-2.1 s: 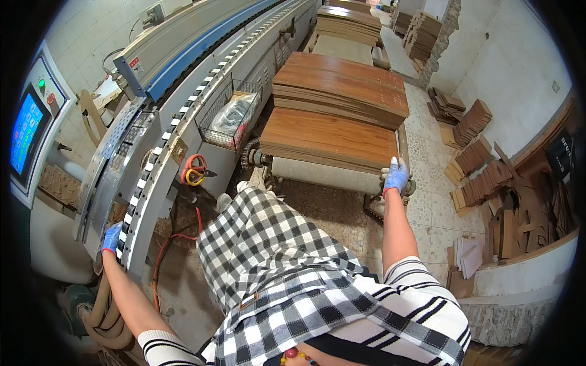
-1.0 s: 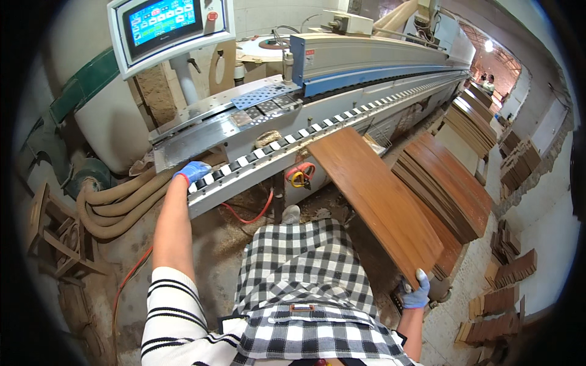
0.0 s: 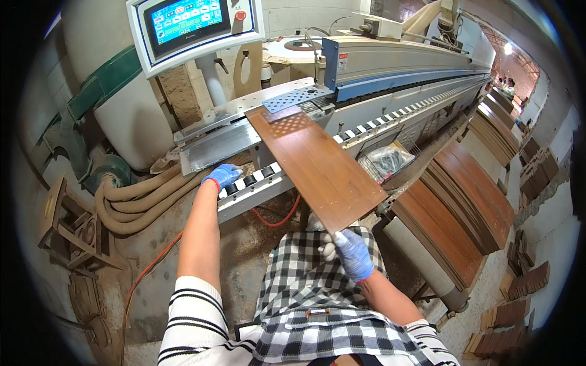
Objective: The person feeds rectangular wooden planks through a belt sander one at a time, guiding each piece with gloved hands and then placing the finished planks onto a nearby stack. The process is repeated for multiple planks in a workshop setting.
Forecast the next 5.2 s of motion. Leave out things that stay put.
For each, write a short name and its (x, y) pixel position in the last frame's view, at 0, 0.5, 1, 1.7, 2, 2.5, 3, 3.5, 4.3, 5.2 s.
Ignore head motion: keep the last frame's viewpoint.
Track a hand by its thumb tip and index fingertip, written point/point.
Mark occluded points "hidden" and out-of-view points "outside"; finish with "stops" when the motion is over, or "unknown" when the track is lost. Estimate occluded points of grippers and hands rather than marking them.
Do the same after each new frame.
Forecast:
wide brown wooden plank: (314, 165) (366, 144) (444, 117) stops
wide brown wooden plank: (440, 229) (440, 229) (440, 229) (436, 231) (440, 242) (408, 202) (305, 182) (298, 174) (358, 147) (450, 133)
right hand: (337, 232)/(326, 240) (390, 194)/(381, 199) (433, 243)/(437, 237) (463, 287)/(464, 285) (452, 306)/(450, 303) (444, 272)/(439, 265) (343, 250)/(328, 247) (317, 243)/(307, 252) (384, 197)/(374, 205) (466, 277)/(468, 278)

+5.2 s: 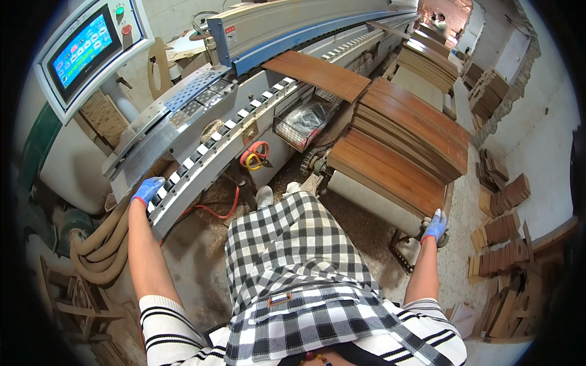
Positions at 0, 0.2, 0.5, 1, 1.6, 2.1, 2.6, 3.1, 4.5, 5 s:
wide brown wooden plank: (390, 170) (388, 170) (391, 183) (377, 171) (184, 174) (168, 172) (189, 151) (249, 113) (328, 47) (328, 47)
wide brown wooden plank: hidden hidden hidden hidden (375, 178) (375, 178) (375, 178) (375, 178) (391, 187) (354, 164)
right hand: (436, 210)/(439, 210) (435, 212)/(438, 213) (435, 236)/(433, 232) (423, 237)/(417, 229) (275, 221)/(263, 219) (250, 226)/(246, 237) (271, 201)/(263, 211) (314, 149)/(306, 155) (431, 243)/(429, 238) (418, 225)/(412, 218)

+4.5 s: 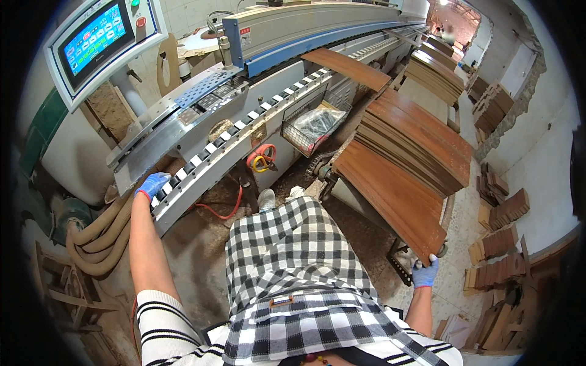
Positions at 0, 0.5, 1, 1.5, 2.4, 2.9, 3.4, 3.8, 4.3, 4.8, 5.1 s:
wide brown wooden plank: (394, 197) (359, 172) (199, 170) (162, 172) (236, 123) (319, 64) stops
wide brown wooden plank: hidden hidden (385, 186) (385, 186) (385, 186) (385, 186) (388, 182) (394, 191) (385, 187) (251, 161) (210, 165)
right hand: (430, 253)/(427, 248) (418, 235)/(413, 227) (292, 211)/(282, 218) (251, 234)/(246, 244) (312, 165)/(305, 173) (374, 177)/(371, 175) (432, 225)/(435, 225) (427, 246)/(427, 239) (425, 250)/(422, 244) (324, 203)/(312, 206) (261, 226)/(255, 231)

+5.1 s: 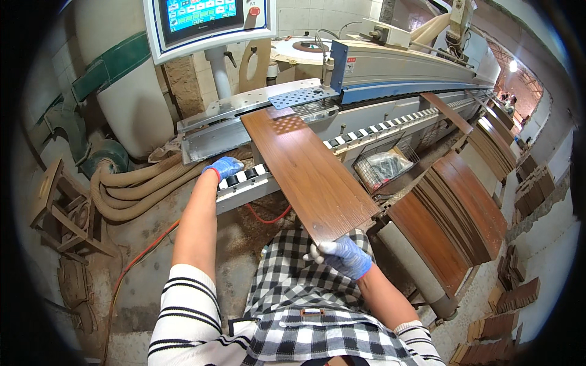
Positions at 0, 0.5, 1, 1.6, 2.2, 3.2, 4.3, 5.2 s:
wide brown wooden plank: (307, 172) (306, 167) (338, 157) (446, 116) stops
wide brown wooden plank: (430, 240) (430, 240) (430, 240) (430, 240) (430, 241) (428, 239) (296, 167) (366, 145)
right hand: (324, 241)/(314, 244) (313, 242)/(303, 248) (352, 220)/(340, 225) (414, 217)/(409, 216) (451, 289)/(454, 291) (446, 310)/(442, 304) (318, 240)/(306, 247) (395, 192)/(385, 198)

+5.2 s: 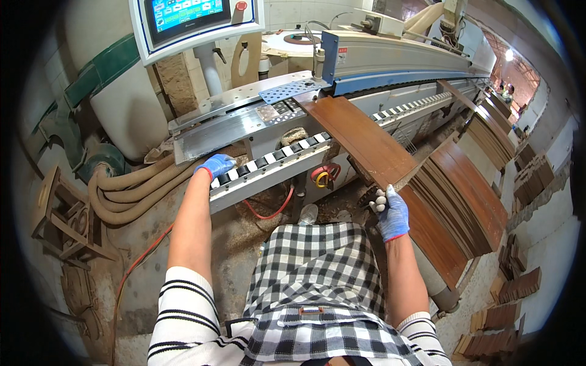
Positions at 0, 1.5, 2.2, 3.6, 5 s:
wide brown wooden plank: (358, 138) (438, 110) stops
wide brown wooden plank: (434, 234) (423, 242) (427, 245) (307, 155) (467, 99)
left hand: (234, 163)/(234, 163) (233, 165)/(232, 163) (234, 163)/(233, 164) (234, 162)/(233, 164) (212, 170)/(213, 170)
right hand: (392, 184)/(382, 191) (437, 301)/(436, 298) (440, 309)/(443, 299) (327, 225)/(318, 232) (470, 203)/(458, 206)

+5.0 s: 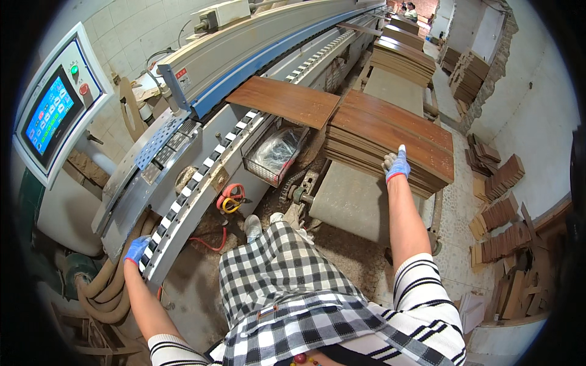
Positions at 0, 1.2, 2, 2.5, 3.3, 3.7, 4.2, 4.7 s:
narrow brown wooden plank: (391, 139) (391, 139) (391, 139) (399, 144) (233, 193) (153, 207) (145, 183) (129, 186)
left hand: (148, 239)/(150, 237) (140, 241)/(127, 233) (132, 234)/(127, 232) unknown
right hand: (401, 145)/(390, 153) (341, 130)/(337, 112) (381, 163)/(376, 163) (418, 158)/(410, 164) (281, 195)/(274, 192) (185, 196)/(181, 199) (323, 227)/(320, 228) (305, 230)/(306, 229)

